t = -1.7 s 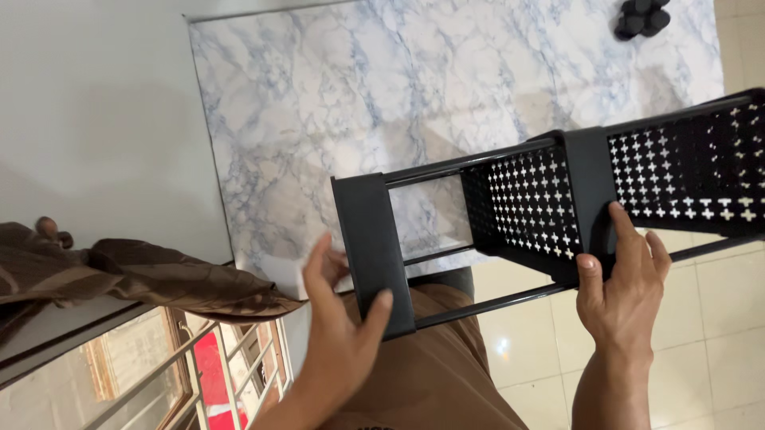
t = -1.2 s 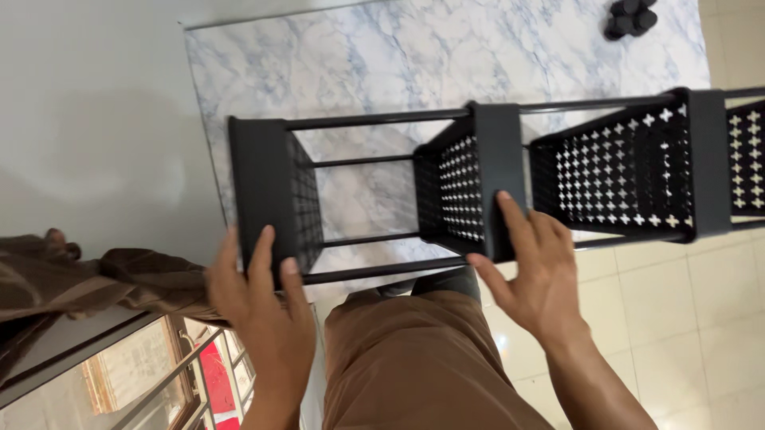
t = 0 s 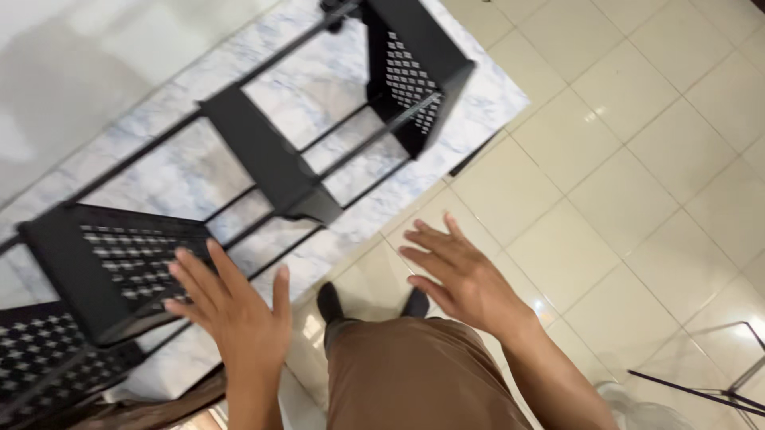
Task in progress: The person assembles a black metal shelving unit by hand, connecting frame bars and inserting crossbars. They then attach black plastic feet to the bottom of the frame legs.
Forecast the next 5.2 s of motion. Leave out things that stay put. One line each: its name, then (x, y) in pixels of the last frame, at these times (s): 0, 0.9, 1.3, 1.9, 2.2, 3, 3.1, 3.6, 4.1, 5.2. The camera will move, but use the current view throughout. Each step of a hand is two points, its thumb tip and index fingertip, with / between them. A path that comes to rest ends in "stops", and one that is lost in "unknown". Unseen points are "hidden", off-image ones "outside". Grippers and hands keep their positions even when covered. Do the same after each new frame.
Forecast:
black tiered shelving rack: (209, 203) (258, 122) (300, 92) (300, 92) (300, 92) (300, 92) (300, 92) (300, 92) (300, 92) (288, 85)
bunch of black caster wheels: (335, 12) (335, 12) (335, 12) (335, 12) (315, 15) (383, 66) (395, 77) (405, 103) (404, 105) (403, 75)
left hand: (286, 274)/(211, 250) (394, 92)/(342, 48) (482, 106)/(479, 80) (403, 103)/(377, 95) (410, 105)/(382, 96) (412, 115)/(379, 103) (408, 116)/(376, 104) (444, 155)/(425, 142) (418, 59)/(412, 30) (398, 10)/outside
right hand: (411, 281)/(404, 252) (494, 203)/(490, 191) (501, 133)/(490, 127) (432, 61)/(412, 58) (339, 39)/(318, 14) (378, 82)/(366, 68) (389, 92)/(377, 79) (402, 114)/(391, 100) (405, 127)/(392, 103) outside/(413, 2)

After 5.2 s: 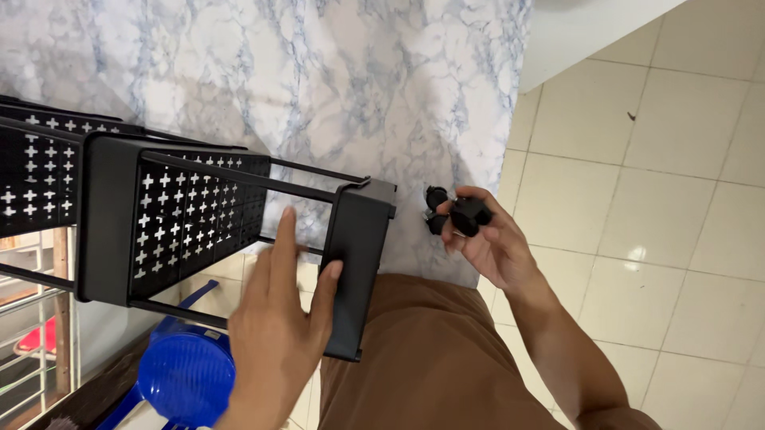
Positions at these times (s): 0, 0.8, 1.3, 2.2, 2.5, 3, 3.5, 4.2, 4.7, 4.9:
black tiered shelving rack: (191, 227) (194, 210) (211, 209) (224, 192) (229, 189) (228, 184) (224, 184) (221, 188) (219, 207) (208, 225)
black caster wheel: (469, 215) (448, 235) (430, 237) (425, 240) (418, 242) (422, 242) (416, 242) (413, 237) (419, 241) (417, 245)
left hand: (333, 263)/(284, 209) (353, 168)/(335, 173) (351, 175)/(338, 190) (354, 175)/(342, 186) (353, 179)/(347, 184) (362, 198)/(347, 197) (364, 196)/(345, 198) stops
right hand: (491, 230)/(464, 196) (424, 247)/(442, 218) (405, 251)/(423, 216) (402, 260)/(415, 216) (396, 262)/(409, 217) (402, 259)/(412, 219) (398, 258)/(413, 224) (393, 253)/(405, 220) (399, 249)/(412, 225) (396, 259)/(406, 224)

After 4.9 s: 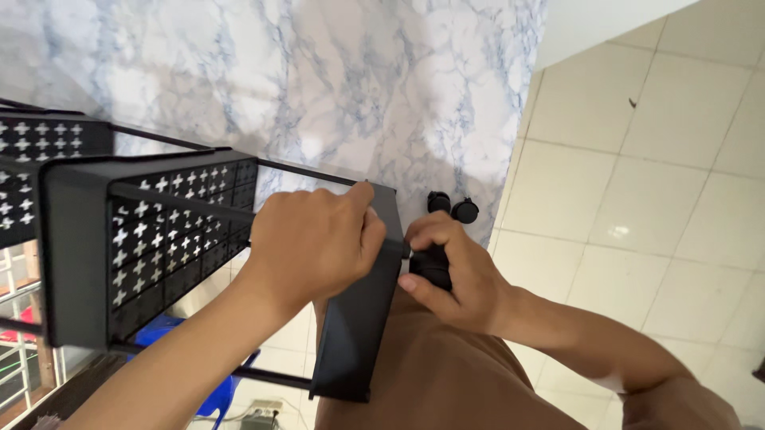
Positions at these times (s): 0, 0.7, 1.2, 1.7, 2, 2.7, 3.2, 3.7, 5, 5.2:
black tiered shelving rack: (191, 245) (120, 281) (148, 270) (166, 240) (177, 228) (187, 214) (179, 216) (176, 227) stops
black caster wheel: (430, 265) (424, 245) (439, 242) (431, 240) (423, 239) (421, 235) (436, 250) (435, 229) (429, 240) (433, 246)
left hand: (370, 210)/(352, 220) (367, 238)/(352, 220) (373, 206)/(354, 215) (377, 196)/(357, 205) (376, 190)/(356, 207) (377, 191)/(355, 210) (377, 189)/(357, 204) (379, 193)/(359, 203) (379, 194)/(358, 208) (373, 195)/(355, 210)
right hand: (407, 280)/(420, 243) (445, 257)/(450, 208) (496, 240)/(442, 219) (414, 256)/(426, 216) (411, 243)/(420, 220) (410, 239)/(421, 217) (429, 213)/(429, 235) (462, 257)/(505, 208) (413, 253)/(416, 216) (416, 243)/(424, 241)

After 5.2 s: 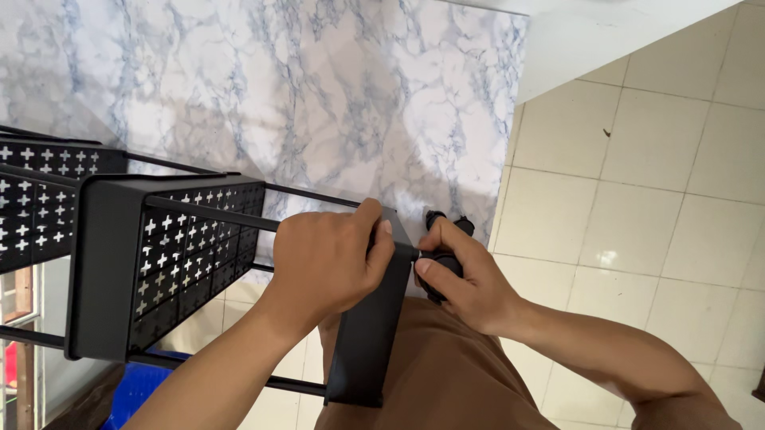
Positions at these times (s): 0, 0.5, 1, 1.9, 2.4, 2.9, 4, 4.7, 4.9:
black tiered shelving rack: (197, 257) (203, 241) (202, 250) (196, 267) (193, 259) (200, 249) (203, 251) (195, 260) (194, 265)
black caster wheel: (440, 271) (437, 262) (439, 246) (443, 256) (443, 272) (439, 257) (442, 257) (449, 267) (450, 276)
left hand: (384, 221)/(367, 236) (389, 218)/(367, 233) (390, 221)/(370, 232) (390, 212)/(373, 221) stops
right hand: (424, 268)/(430, 266) (423, 252)/(424, 250) (429, 259)/(429, 229) (434, 273)/(437, 245) (440, 261)/(427, 252) (419, 259)/(420, 234) (421, 254)/(428, 250) (425, 298)/(439, 232) (434, 296)/(439, 236)

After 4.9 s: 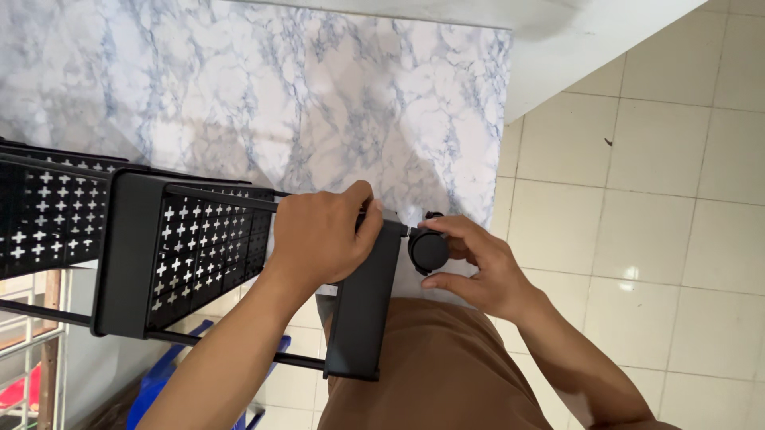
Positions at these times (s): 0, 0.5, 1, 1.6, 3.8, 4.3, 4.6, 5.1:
black tiered shelving rack: (197, 251) (190, 270) (190, 277) (206, 250) (165, 261) (165, 261) (199, 251) (246, 223)
black caster wheel: (428, 248) (430, 250) (429, 242) (485, 184) stops
black caster wheel: hidden hidden hidden (442, 230) (450, 364) (475, 360) (469, 351) (462, 338)
left hand: (377, 200)/(362, 210) (376, 204)/(364, 209) (378, 249)/(362, 206) (372, 305)/(353, 263) outside (337, 372)/(343, 368) (377, 293)/(374, 269) (414, 269)/(369, 196)
right hand: (426, 283)/(427, 224) (438, 257)/(431, 220) (439, 262)/(440, 217) (451, 241)/(455, 218) (445, 360)/(447, 339) (450, 352)/(471, 342) (445, 348)/(465, 330) (437, 344)/(455, 321)

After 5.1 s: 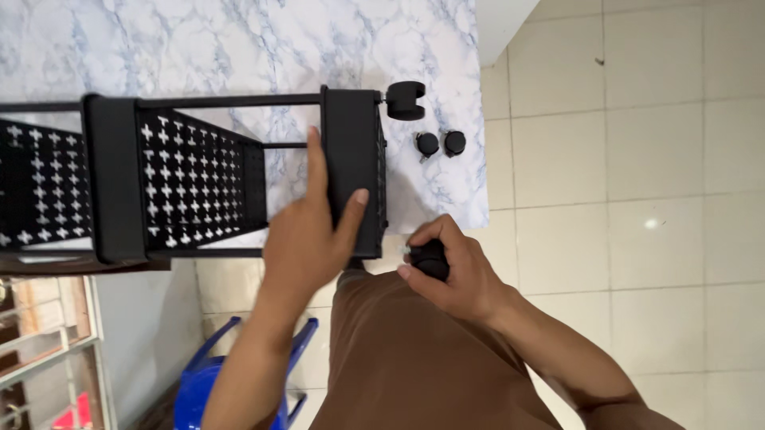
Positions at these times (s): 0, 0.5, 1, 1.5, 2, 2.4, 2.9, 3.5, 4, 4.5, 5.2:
black tiered shelving rack: (191, 179) (211, 173) (231, 176) (239, 171) (236, 165) (231, 163) (226, 163) (209, 172) (201, 182) stops
black caster wheel: (428, 259) (432, 265) (425, 264) (423, 261) (414, 268) (419, 271) (419, 255) (422, 262) (421, 260) (419, 252) (419, 252)
left hand: (361, 194)/(300, 129) (373, 198)/(316, 136) (377, 200)/(324, 140) (379, 200)/(328, 141) (379, 198)/(329, 139) (378, 195)/(327, 134) (381, 193)/(331, 134) (378, 198)/(330, 138) stops
right hand: (405, 269)/(419, 245) (407, 276)/(422, 250) (402, 281)/(416, 245) (399, 274)/(408, 246) (403, 285)/(407, 251) (401, 264)/(409, 258) (398, 266)/(409, 239) (419, 286)/(427, 236) (443, 282)/(459, 261) (431, 282)/(445, 239) (419, 281)/(427, 235)

